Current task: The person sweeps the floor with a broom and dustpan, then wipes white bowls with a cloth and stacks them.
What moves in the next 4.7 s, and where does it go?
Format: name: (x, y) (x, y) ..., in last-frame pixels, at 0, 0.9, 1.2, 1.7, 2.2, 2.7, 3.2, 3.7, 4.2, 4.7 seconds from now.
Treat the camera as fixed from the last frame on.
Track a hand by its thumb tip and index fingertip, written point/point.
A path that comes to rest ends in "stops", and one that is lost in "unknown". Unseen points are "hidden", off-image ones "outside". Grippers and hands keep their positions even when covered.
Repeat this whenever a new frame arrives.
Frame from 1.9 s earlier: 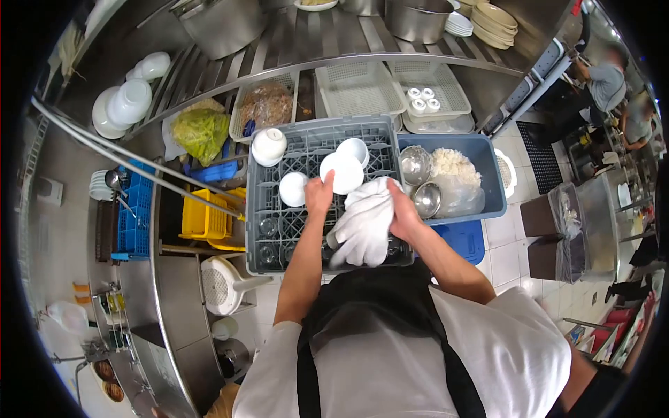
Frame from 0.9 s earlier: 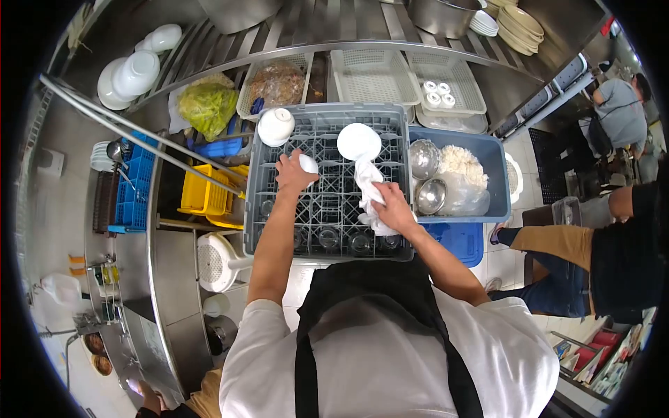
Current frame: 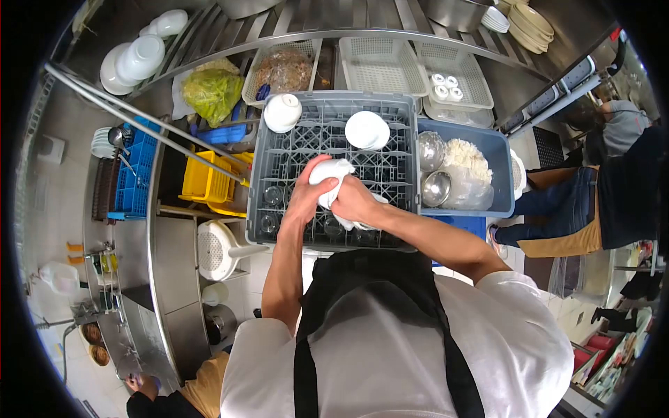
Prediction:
white cloth: (343, 192) (327, 212) (347, 232) (349, 225) (321, 209) (347, 214) (397, 190) (398, 196) (438, 199) (421, 191)
small white bowl: (323, 180) (297, 182) (282, 187) (314, 213) (287, 196) (309, 199) (362, 155) (389, 166) (369, 125) (366, 126)
left hand: (335, 182)/(329, 157) (305, 181)/(302, 160) (259, 185)/(283, 165) (307, 199)/(307, 196) (297, 189)/(302, 181) (313, 192)/(319, 191) (348, 159)/(341, 167) (378, 172)/(377, 179) (355, 131)/(341, 139) (364, 130)/(346, 148)
right hand: (327, 194)/(320, 186) (317, 195)/(314, 180) (340, 196)/(331, 190) (335, 196)/(335, 184) (320, 167)/(303, 187) (332, 173)/(321, 178) (372, 173)/(374, 169) (404, 147)/(384, 153) (464, 161)/(443, 159) (431, 156)/(425, 147)

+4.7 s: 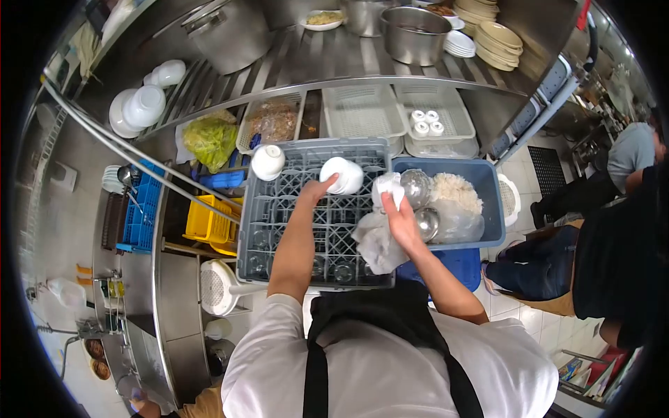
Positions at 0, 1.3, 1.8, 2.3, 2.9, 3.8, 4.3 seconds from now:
white cloth: (380, 232) (286, 219) (288, 247) (308, 240) (275, 219) (276, 243) (288, 241)
cream ceramic bowl: (268, 161) (286, 220) (286, 222) (272, 220) (288, 250) (272, 237) (245, 254)
left hand: (337, 176)/(324, 194) (275, 216)/(289, 207) (269, 219)/(286, 206) (246, 212)/(270, 204) (280, 230)/(285, 229) (272, 227)/(275, 219) (238, 229)/(250, 226)
right hand: (386, 198)/(384, 189) (285, 234)/(279, 225) (280, 230)/(279, 225) (301, 216)/(303, 212) (261, 225)/(268, 215) (259, 203)/(260, 207) (286, 213)/(287, 208)

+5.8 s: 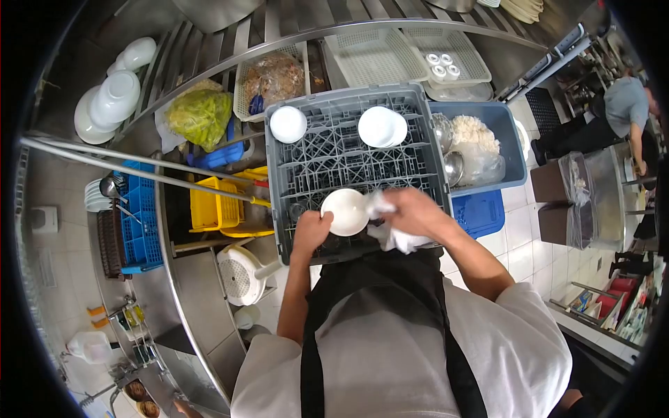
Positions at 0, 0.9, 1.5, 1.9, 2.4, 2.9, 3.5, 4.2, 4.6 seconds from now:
white cloth: (397, 230) (404, 213) (419, 195) (357, 174) (364, 218) (375, 221) (404, 200) (400, 200) (358, 216)
cream ceramic bowl: (344, 212) (346, 104) stops
small white bowl: (287, 124) (287, 124) (290, 118) (329, 180) (333, 185) (334, 183) (337, 177) (368, 209) (325, 174)
left hand: (331, 213)/(325, 224) (338, 107)/(331, 121) (297, 123)/(277, 100) (305, 166)/(325, 159) (341, 183)/(335, 161) (309, 173)/(329, 152) (306, 171)/(336, 153) (360, 193)/(360, 198) (335, 177)/(334, 168)
right hand: (381, 213)/(380, 206) (423, 185)/(407, 188) (425, 177)/(421, 167) (369, 195)/(360, 182) (335, 192)/(333, 183) (378, 176)/(365, 171) (386, 164)/(386, 158) (363, 185)/(362, 174) (360, 160)/(339, 161)

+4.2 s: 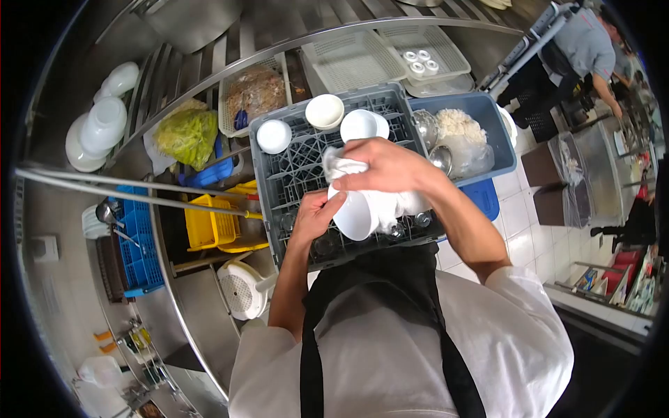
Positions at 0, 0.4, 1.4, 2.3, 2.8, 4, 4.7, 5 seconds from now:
white cloth: (382, 199) (344, 218) (372, 217) (422, 207) (380, 191) (325, 229) (361, 204) (361, 207)
small white bowl: (352, 211) (308, 182) (337, 192) (357, 128) stops
small white bowl: (274, 136) (274, 136) (274, 136) (274, 136) (277, 131) (312, 178) (330, 191) (328, 194)
left hand: (344, 196)/(346, 201) (320, 183)/(318, 174) (334, 187)/(343, 184) (341, 126)/(325, 149) (290, 142)/(261, 117) (323, 185)/(311, 158) (315, 175)/(325, 172) (322, 180)/(316, 176)
right hand: (343, 187)/(342, 177) (340, 163)/(320, 167) (362, 170)/(354, 168) (421, 173)/(416, 175) (381, 206)/(386, 185) (318, 186)/(312, 175) (348, 183)/(355, 169) (346, 187)/(352, 169)

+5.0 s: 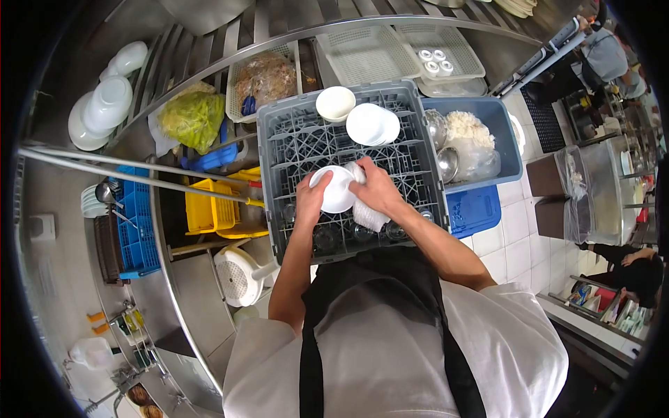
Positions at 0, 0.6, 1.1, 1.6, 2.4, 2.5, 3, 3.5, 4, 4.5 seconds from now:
white cloth: (367, 205) (390, 193) (344, 187) (344, 209) (347, 203) (350, 202) (405, 172) (388, 190) (357, 178) (348, 189)
small white bowl: (333, 189) (313, 169) (336, 187) (324, 170) (325, 169) (312, 167) (318, 170) (318, 169) (331, 170) (328, 177)
left hand: (329, 174)/(323, 169) (316, 181)/(314, 171) (338, 203)/(341, 192) (330, 189)/(332, 178) (330, 184)/(329, 173) (317, 180)/(316, 170) (293, 173)/(290, 170) (318, 183)/(319, 194) (321, 169)/(320, 175) (315, 158)/(334, 157)
right hand: (353, 184)/(360, 165) (395, 169)/(399, 163) (330, 184)/(327, 164) (345, 177)/(341, 164) (352, 186)/(351, 177) (362, 182)/(356, 174) (448, 146)/(420, 140) (385, 189)/(391, 181) (344, 188)/(343, 176) (339, 195)/(331, 182)

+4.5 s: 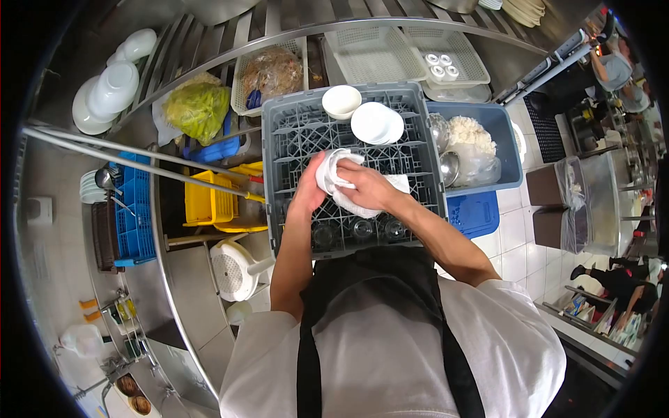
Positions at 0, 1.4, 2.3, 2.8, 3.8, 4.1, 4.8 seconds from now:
white cloth: (350, 185) (375, 175) (405, 191) (419, 193) stops
small white bowl: (331, 172) (359, 211) (365, 150) (368, 124) stops
left hand: (320, 153)/(338, 152) (349, 194)/(348, 192) (359, 145)/(360, 154) (366, 123)/(357, 135) (364, 123)/(362, 123) stops
right hand: (341, 190)/(334, 177) (372, 201)/(370, 182) (413, 146)/(403, 152) (417, 132)/(418, 123) (399, 131)/(404, 112) (395, 141)/(403, 109) (391, 140)/(397, 100)

